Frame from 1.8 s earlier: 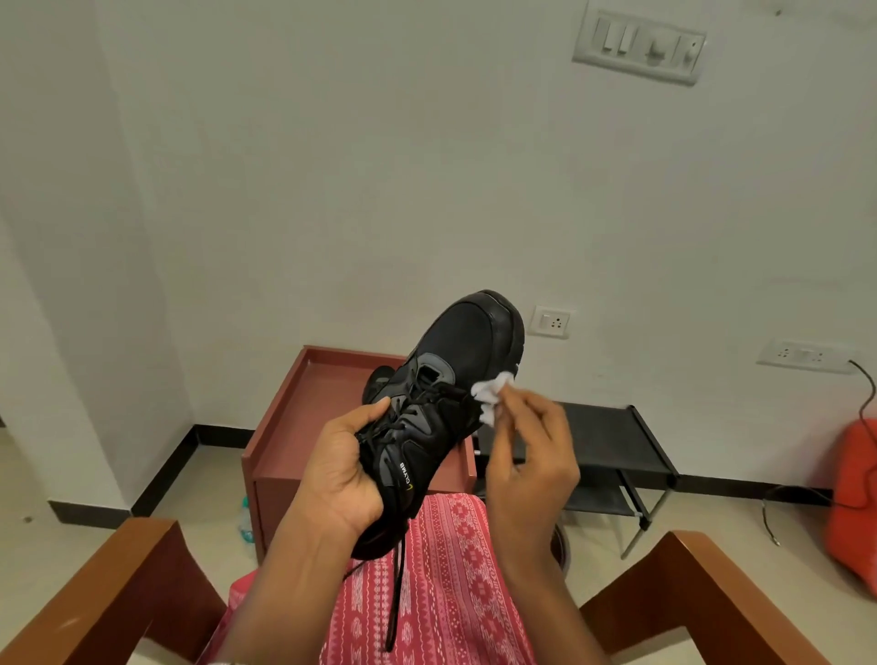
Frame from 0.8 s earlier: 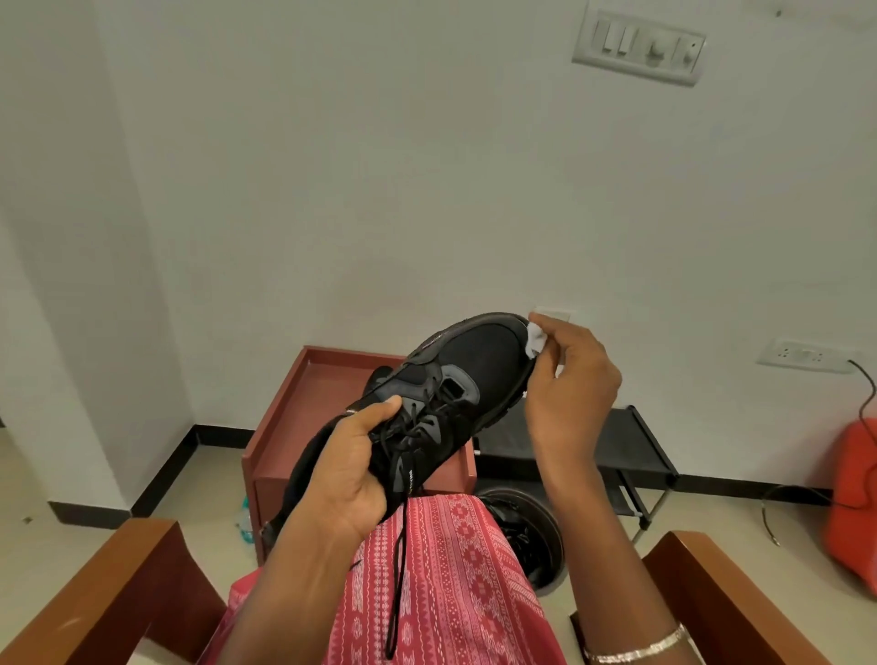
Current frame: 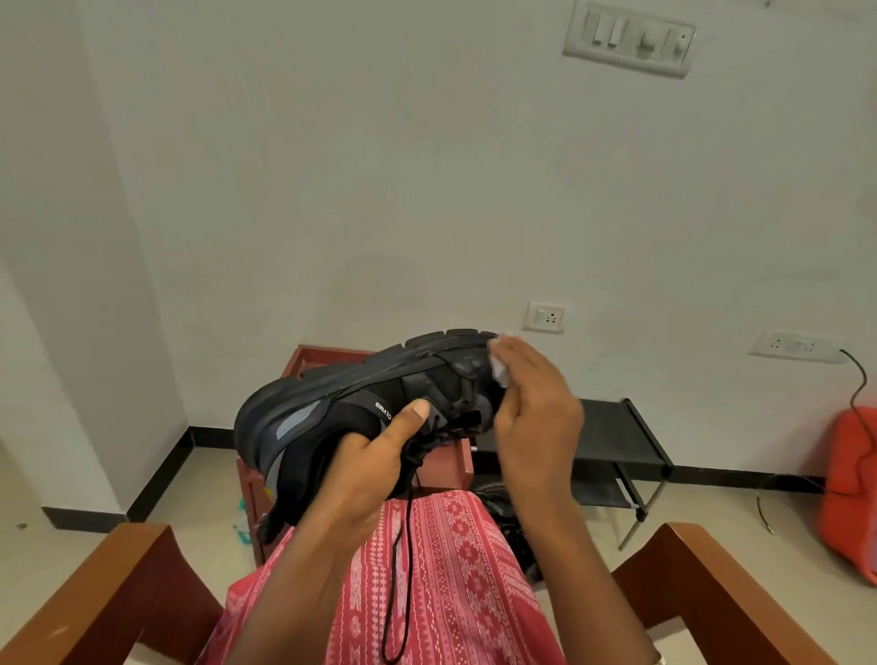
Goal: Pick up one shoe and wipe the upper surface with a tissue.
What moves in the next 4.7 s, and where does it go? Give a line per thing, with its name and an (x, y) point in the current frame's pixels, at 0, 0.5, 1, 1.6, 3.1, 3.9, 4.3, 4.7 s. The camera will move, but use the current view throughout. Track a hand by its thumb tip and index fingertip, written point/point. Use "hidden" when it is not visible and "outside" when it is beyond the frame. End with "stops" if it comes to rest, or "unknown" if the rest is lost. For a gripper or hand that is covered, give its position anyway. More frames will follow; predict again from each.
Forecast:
black lace-up shoe: (380, 402) (377, 411) (382, 414) (383, 421) (386, 434) (390, 431) stops
crumpled white tissue: (499, 367) (472, 345) (509, 372) (484, 379) (440, 399) (473, 405) (423, 405) (461, 407)
left hand: (424, 406)/(428, 401) (439, 408)/(436, 458) (444, 414)/(437, 454) (450, 426)/(414, 497) (440, 468)/(435, 486) (455, 448)/(431, 521) (452, 472)/(457, 474) (457, 461)/(447, 509)
right hand: (512, 379)/(496, 344) (472, 388)/(457, 352) (517, 366)/(520, 334) (495, 372)/(487, 355) (449, 389)/(437, 371) (489, 410)/(473, 385) (432, 391)/(419, 375) (481, 408)/(461, 389)

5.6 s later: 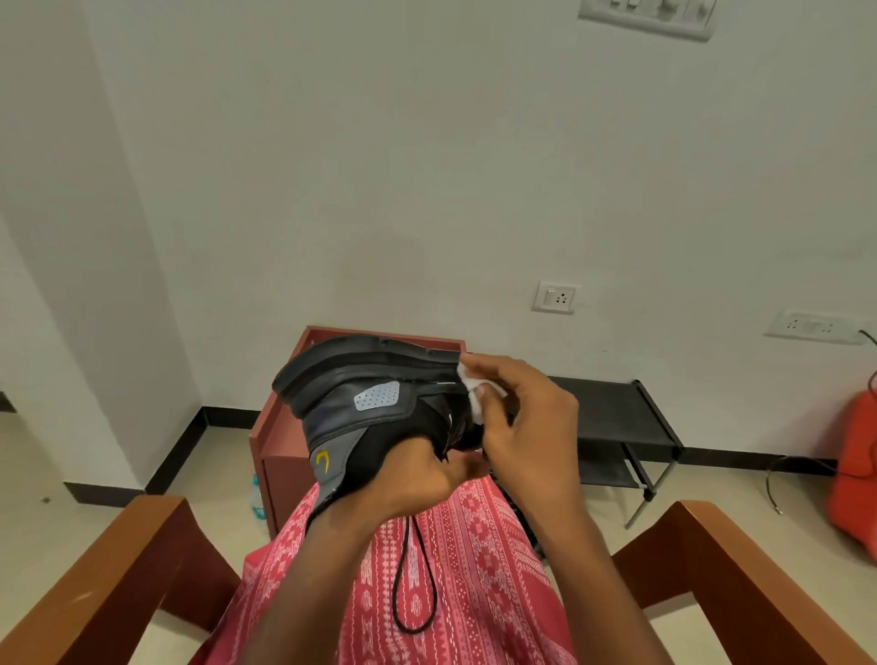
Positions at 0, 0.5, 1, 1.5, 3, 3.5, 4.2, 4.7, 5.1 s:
crumpled white tissue: (476, 391) (489, 383) (434, 371) (424, 383) (434, 372) (463, 373) (488, 381) (450, 378) (491, 382)
left hand: (484, 456)/(456, 481) (513, 498)/(454, 488) (509, 528)/(471, 506) (517, 484)/(490, 448) (465, 423)/(510, 410) (448, 410)/(484, 429) (472, 432)/(491, 414) (495, 444)/(470, 442) (460, 409)/(472, 427)
right hand: (484, 387)/(468, 353) (506, 391)/(482, 373) (474, 394)/(442, 375) (461, 407)/(429, 383) (446, 389)/(433, 369) (475, 374)/(456, 374) (500, 382)/(496, 381) (468, 373)/(461, 377) (510, 382)/(492, 362)

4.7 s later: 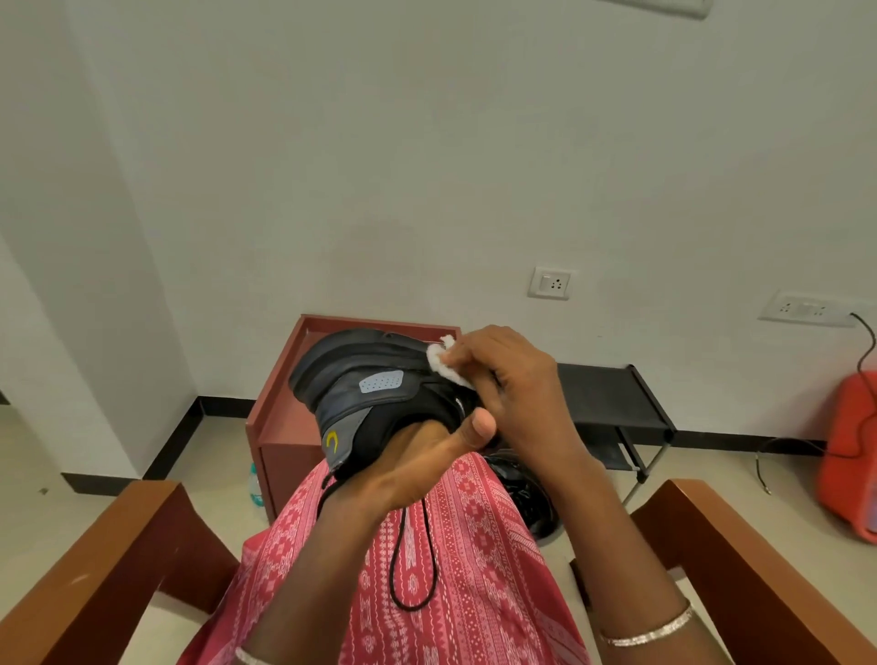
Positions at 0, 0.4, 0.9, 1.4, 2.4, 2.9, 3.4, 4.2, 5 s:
crumpled white tissue: (444, 361) (486, 365) (492, 370) (478, 372) (474, 370) (475, 368) (480, 370) (435, 358) (462, 361)
left hand: (488, 422)/(465, 424) (453, 388)/(466, 409) (419, 359)/(474, 353) (401, 353)/(474, 350) (389, 338)/(477, 343) (370, 338)/(462, 341) (386, 341)/(470, 345) (397, 346)/(483, 367) (406, 341)/(469, 359)
right hand: (462, 355)/(456, 360) (504, 365)/(487, 345) (515, 387)/(502, 357) (497, 388)/(485, 363) (493, 366)/(493, 357) (496, 365)/(497, 345) (509, 370)/(498, 348) (455, 384)/(443, 359) (471, 379)/(469, 351)

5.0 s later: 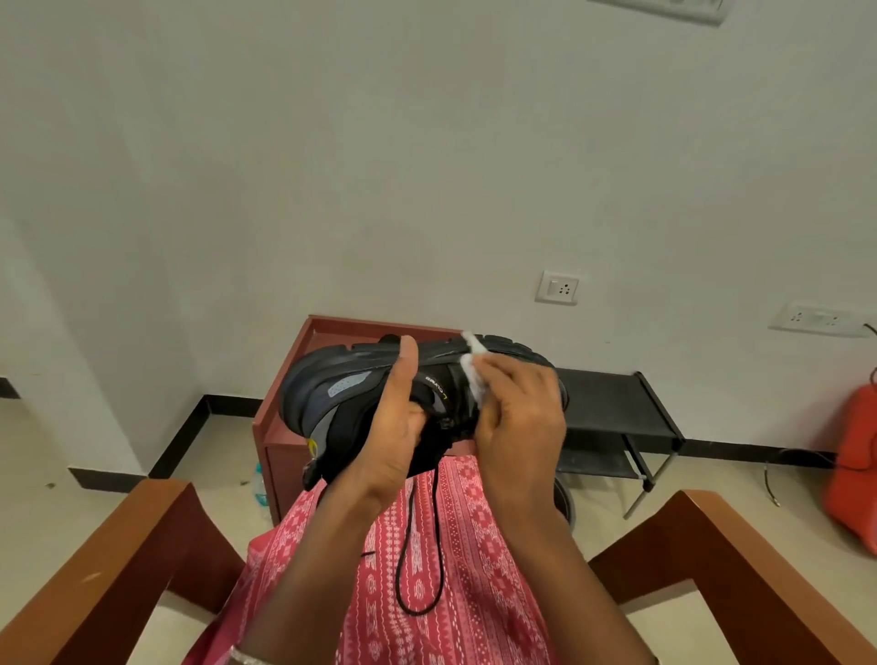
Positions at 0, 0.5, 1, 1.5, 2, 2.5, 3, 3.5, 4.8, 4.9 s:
black lace-up shoe: (411, 395) (406, 395) (400, 389) (403, 392) (404, 393) (403, 394) (406, 396) (399, 391) (415, 364) (415, 364)
crumpled white tissue: (473, 366) (478, 360) (472, 357) (481, 358) (486, 356) (463, 361) (477, 366) (485, 351) (458, 376) (471, 364)
left hand: (419, 345)/(480, 364) (412, 347)/(485, 368) (389, 341)/(479, 358) (409, 343)/(486, 363) (415, 348)/(495, 362) (411, 350)/(495, 382) (401, 345)/(486, 364) (392, 342)/(475, 355) (343, 322)/(437, 331) (382, 328)/(439, 335)
right hand: (481, 384)/(480, 356) (483, 389)/(479, 358) (478, 386)/(472, 356) (489, 387)/(485, 359) (499, 381)/(489, 357) (482, 388)/(465, 363) (501, 395)/(482, 365) (496, 373)/(488, 351) (467, 402)/(460, 383) (483, 380)/(476, 364)

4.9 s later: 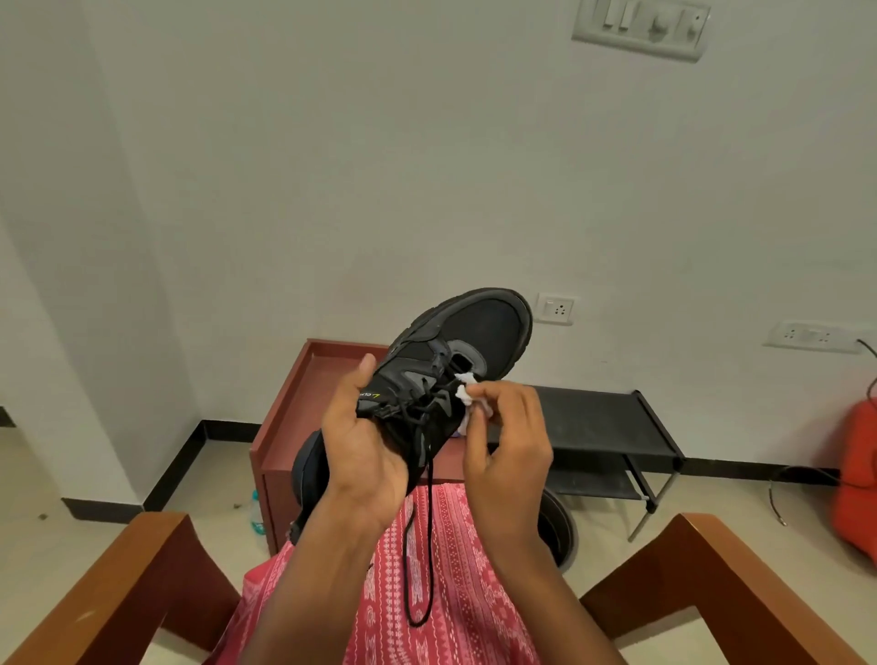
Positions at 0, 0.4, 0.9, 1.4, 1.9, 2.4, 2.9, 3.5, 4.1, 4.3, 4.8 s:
black lace-up shoe: (411, 392) (407, 399) (416, 382) (416, 376) (413, 364) (406, 369) (394, 366) (407, 369) (413, 371) (417, 377) (418, 381)
crumpled white tissue: (467, 391) (483, 369) (475, 346) (421, 411) (416, 403) (408, 415) (420, 396) (423, 386) (420, 384) (425, 348) (447, 364)
left hand: (379, 357)/(435, 362) (448, 418)/(467, 409) (450, 427)/(429, 383) (391, 363)/(433, 372) (381, 358)/(440, 361) (373, 358)/(435, 362) (360, 358)/(418, 348) (383, 361)/(434, 359) (389, 364)/(435, 366) (401, 368)/(442, 360) (397, 366)/(451, 367)
right hand: (479, 406)/(472, 391) (494, 383)/(487, 369) (487, 349)/(482, 335) (432, 431)/(424, 415) (421, 430)/(408, 401) (411, 438)/(398, 418) (431, 417)/(421, 402) (432, 411)/(420, 389) (425, 411)/(415, 391) (436, 363)/(427, 347) (456, 391)/(444, 373)

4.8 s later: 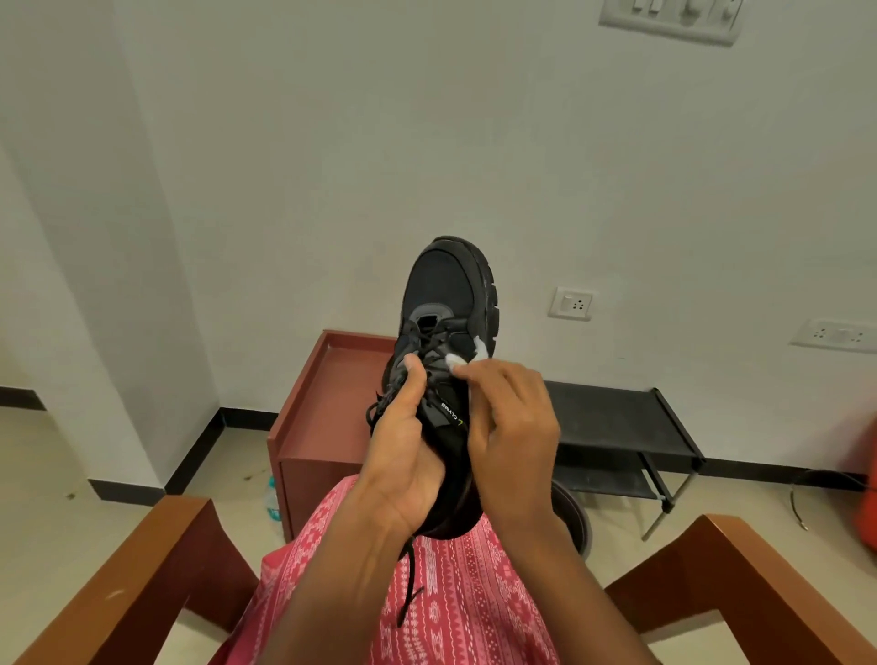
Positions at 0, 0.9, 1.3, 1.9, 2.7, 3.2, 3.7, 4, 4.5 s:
black lace-up shoe: (438, 373) (435, 376) (428, 378) (430, 386) (434, 383) (422, 381) (415, 383) (411, 384) (406, 381)
crumpled white tissue: (467, 357) (463, 361) (462, 395) (480, 436) (485, 419) (443, 416) (433, 421) (432, 410) (453, 410)
left hand: (418, 357)/(472, 360) (403, 348)/(460, 356) (453, 401)/(470, 382) (449, 381)/(469, 385) (421, 360)/(481, 379) (398, 355)/(476, 369) (388, 351)/(455, 360) (393, 354)/(465, 365) (435, 359)/(473, 380)
right hand: (476, 384)/(464, 366) (469, 378)/(460, 358) (470, 401)/(458, 382) (473, 422)/(466, 418) (483, 406)/(475, 401) (455, 405)/(437, 395) (445, 420)/(427, 412) (446, 406)/(424, 396) (466, 424)/(449, 404)

